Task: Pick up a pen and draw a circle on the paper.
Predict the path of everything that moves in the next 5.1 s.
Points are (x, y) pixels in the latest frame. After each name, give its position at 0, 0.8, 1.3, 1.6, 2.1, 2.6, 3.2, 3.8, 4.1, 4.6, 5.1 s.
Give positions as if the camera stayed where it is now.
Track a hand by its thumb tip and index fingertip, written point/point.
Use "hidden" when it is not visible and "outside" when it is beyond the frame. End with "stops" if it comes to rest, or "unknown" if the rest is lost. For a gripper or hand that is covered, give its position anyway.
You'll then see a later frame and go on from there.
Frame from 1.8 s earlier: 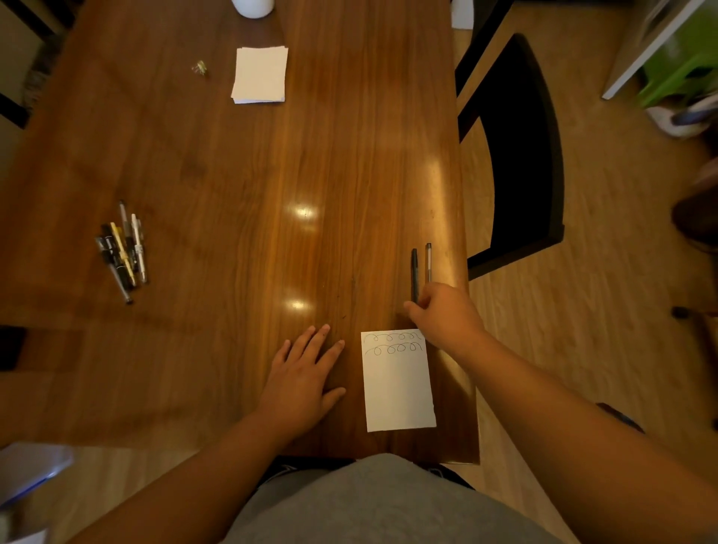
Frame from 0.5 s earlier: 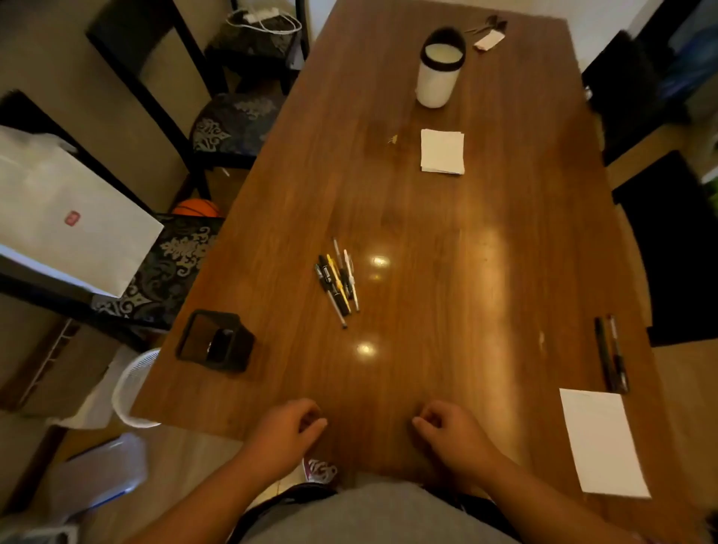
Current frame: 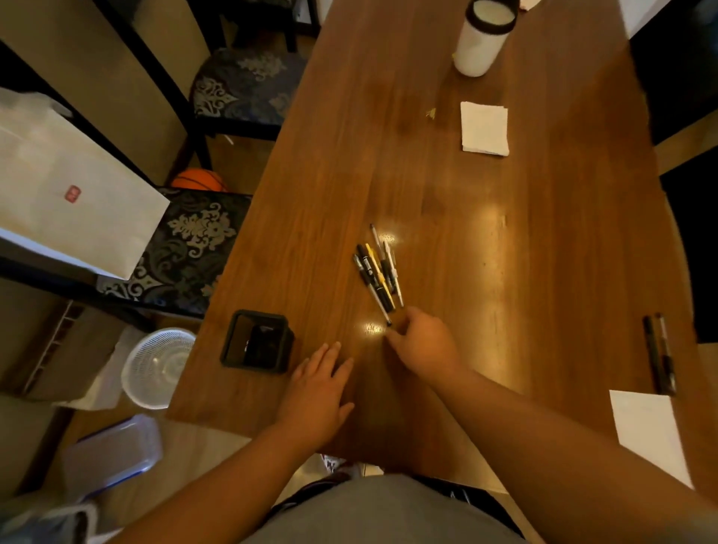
clear pen with black grip: (372, 290) (380, 332) (482, 413) (540, 433) (702, 453) (715, 467) outside (702, 431) (680, 431) (670, 428) (686, 437)
left hand: (354, 398)/(351, 350) (358, 389)/(352, 350) (443, 434)/(440, 396) (520, 449)/(500, 441) (688, 481)/(683, 483) (716, 502)/(697, 484) outside (684, 489)/(658, 473) (667, 502)/(646, 480) stops
right hand: (386, 327)/(396, 324) (402, 361)/(405, 362) (513, 397)/(510, 409) (599, 414)/(580, 425) (698, 447)/(684, 459) outside/(707, 469) outside (697, 424)/(685, 423) (669, 430)/(678, 432) (661, 429)/(667, 428) (672, 436)/(681, 436)

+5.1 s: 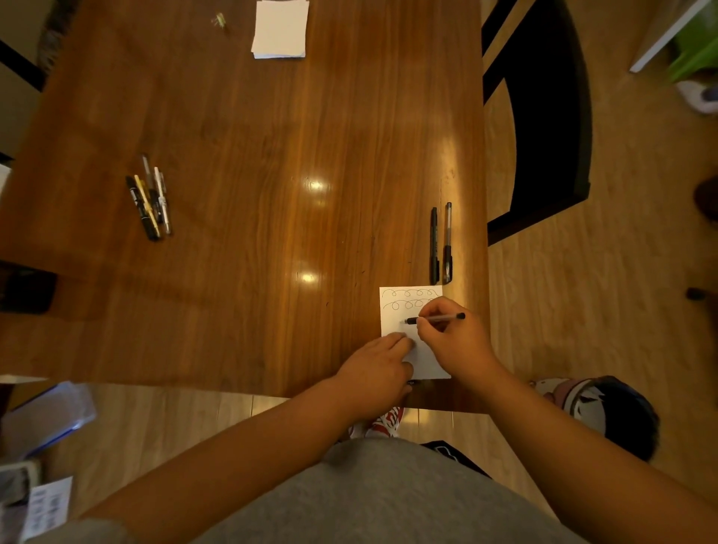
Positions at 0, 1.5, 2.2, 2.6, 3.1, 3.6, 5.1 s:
clear pen with black grip: (434, 319) (444, 312) (466, 317) (460, 315) (474, 317) (476, 316) (600, 420)
left hand: (413, 382)/(409, 363) (425, 384)/(421, 361) (430, 381)/(424, 362) (431, 379)/(425, 360) (430, 378)/(421, 361) (432, 378)/(423, 364) (543, 413)/(530, 435)
right hand: (417, 319)/(418, 318) (429, 312)/(431, 309) (449, 316)/(449, 315) (443, 313)/(443, 311) (457, 311)/(456, 312) (461, 311)/(459, 312) (585, 406)/(574, 412)

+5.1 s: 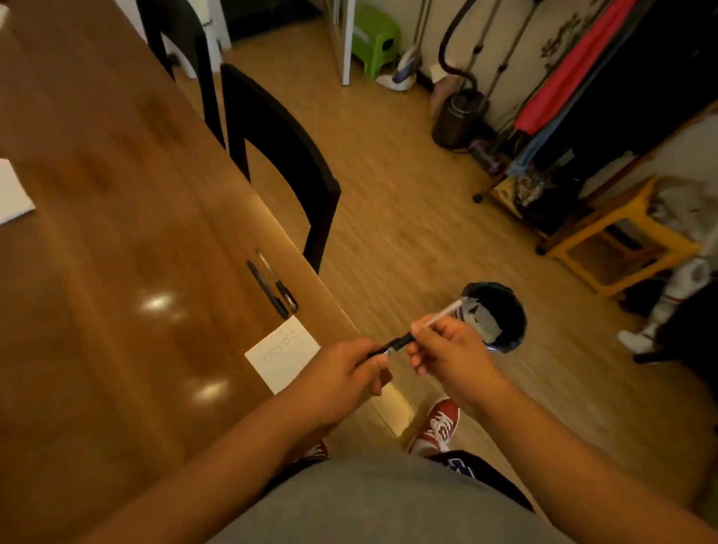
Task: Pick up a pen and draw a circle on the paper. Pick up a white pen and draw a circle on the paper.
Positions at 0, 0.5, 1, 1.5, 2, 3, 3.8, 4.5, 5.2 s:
clear pen with black grip: (420, 329) (544, 286) (527, 313) (483, 323) hidden hidden hidden hidden hidden
white pen: outside outside outside outside outside outside outside outside (74, 435)
left hand: (388, 353)/(389, 374) (518, 301)/(519, 312) (490, 331)/(485, 333) (435, 333)/(431, 337) (448, 320)/(446, 321) (340, 528)/(346, 533) outside outside outside/(27, 526)
right hand: (410, 326)/(407, 336) (529, 286)/(529, 293) (520, 312)/(522, 316) (478, 320)/(480, 324) (487, 317)/(491, 325) (357, 423)/(368, 419) (25, 528)/(53, 495) outside (73, 461)/(60, 463)

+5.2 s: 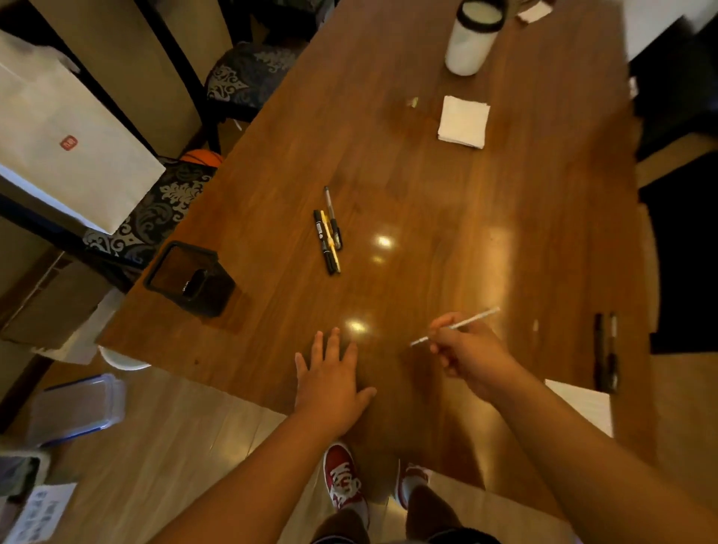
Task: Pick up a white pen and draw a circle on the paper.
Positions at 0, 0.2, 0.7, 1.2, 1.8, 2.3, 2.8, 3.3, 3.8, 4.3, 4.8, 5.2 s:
white pen: (455, 325) (512, 403) (640, 452) (699, 468) (640, 444) (624, 434) (628, 431) (636, 442) (640, 434) (661, 450) (657, 442) (675, 449)
left hand: (376, 383)/(356, 335) (419, 411)/(405, 374) (559, 484)/(547, 449) (588, 495)/(580, 457) (581, 497)/(579, 458) (589, 501)/(595, 459) (587, 502)/(594, 464) (589, 502)/(599, 468) (593, 503)/(597, 469) (602, 504)/(604, 468) (606, 508)/(611, 470) (603, 508)/(614, 467)
right hand: (430, 336)/(433, 332) (526, 379)/(490, 395) (689, 428)/(602, 430) (682, 452)/(643, 446) (603, 430)/(614, 432) (588, 426)/(604, 429) (591, 425)/(605, 423) (598, 434)/(610, 431) (604, 427)/(614, 423) (619, 440)/(631, 438) (618, 432)/(628, 428) (633, 439)/(643, 438)

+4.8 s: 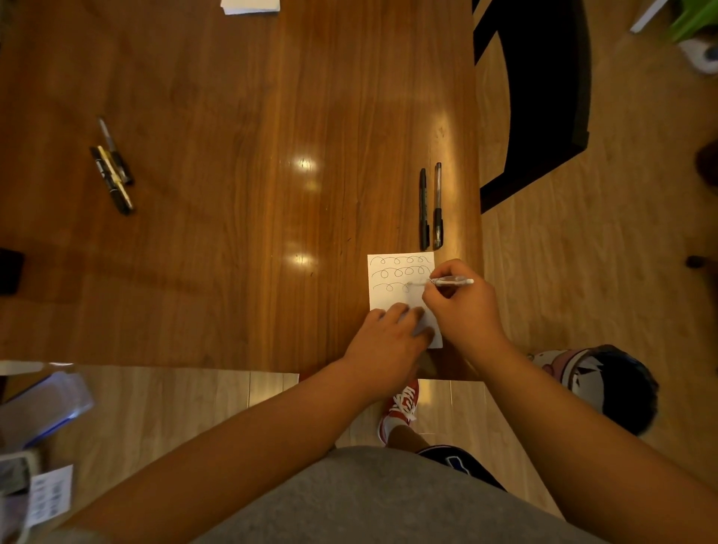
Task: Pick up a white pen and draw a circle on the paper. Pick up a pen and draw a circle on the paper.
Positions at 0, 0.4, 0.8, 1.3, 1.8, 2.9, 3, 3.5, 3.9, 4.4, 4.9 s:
white pen: (441, 283) (458, 284) (451, 288) (469, 284) (501, 289) (468, 206) (463, 205) (457, 213) stops
left hand: (424, 356)/(433, 321) (424, 357)/(436, 317) (428, 354)/(438, 318) (429, 354)/(442, 319) (428, 351)/(439, 318) (413, 313)/(405, 280) (413, 310)/(407, 277) (410, 318)/(403, 284) (411, 315)/(402, 283) (362, 307)/(353, 316) (173, 313)/(169, 316)
right hand: (424, 284)/(428, 278) (440, 286)/(443, 283) (433, 289)/(437, 284) (450, 285)/(452, 283) (502, 266)/(487, 275) (468, 180)/(466, 185) (458, 179)/(459, 189) (451, 188)/(459, 190) (466, 198)/(472, 204) (430, 299)/(433, 304) (265, 288)/(270, 297)

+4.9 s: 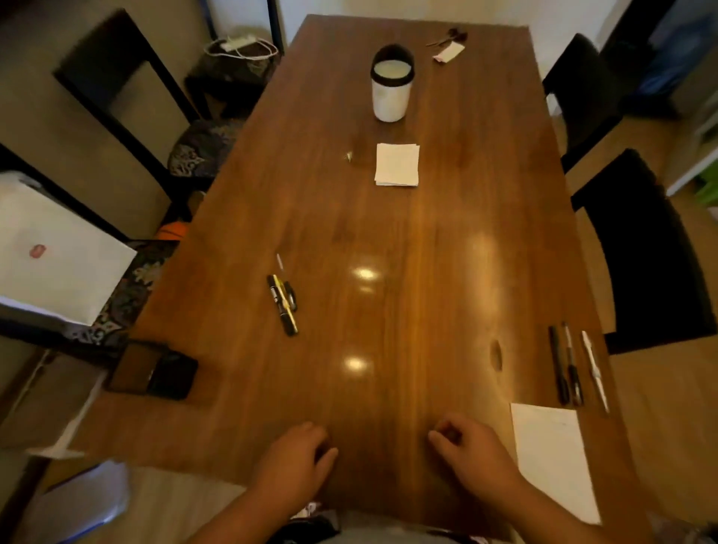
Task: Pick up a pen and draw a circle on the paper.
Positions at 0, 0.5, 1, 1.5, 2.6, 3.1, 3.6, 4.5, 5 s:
clear pen with black grip: (286, 282) (286, 282) (285, 277) (303, 290) (551, 487) (621, 496) (674, 448) (567, 468) (578, 467)
left hand: (338, 445)/(327, 445) (265, 402)/(256, 349) (266, 405)/(259, 351) (259, 402)/(257, 354) (511, 501)/(502, 488) (607, 527)/(589, 530) (539, 488)/(535, 510) (558, 536)/(546, 508) (564, 537)/(549, 509)
right hand: (428, 431)/(432, 441) (303, 334)/(307, 337) (285, 279)/(291, 284) (298, 300)/(302, 306) (534, 477)/(523, 489) (614, 487)/(606, 500) (662, 440)/(655, 451) (556, 467)/(559, 466) (564, 467)/(572, 467)

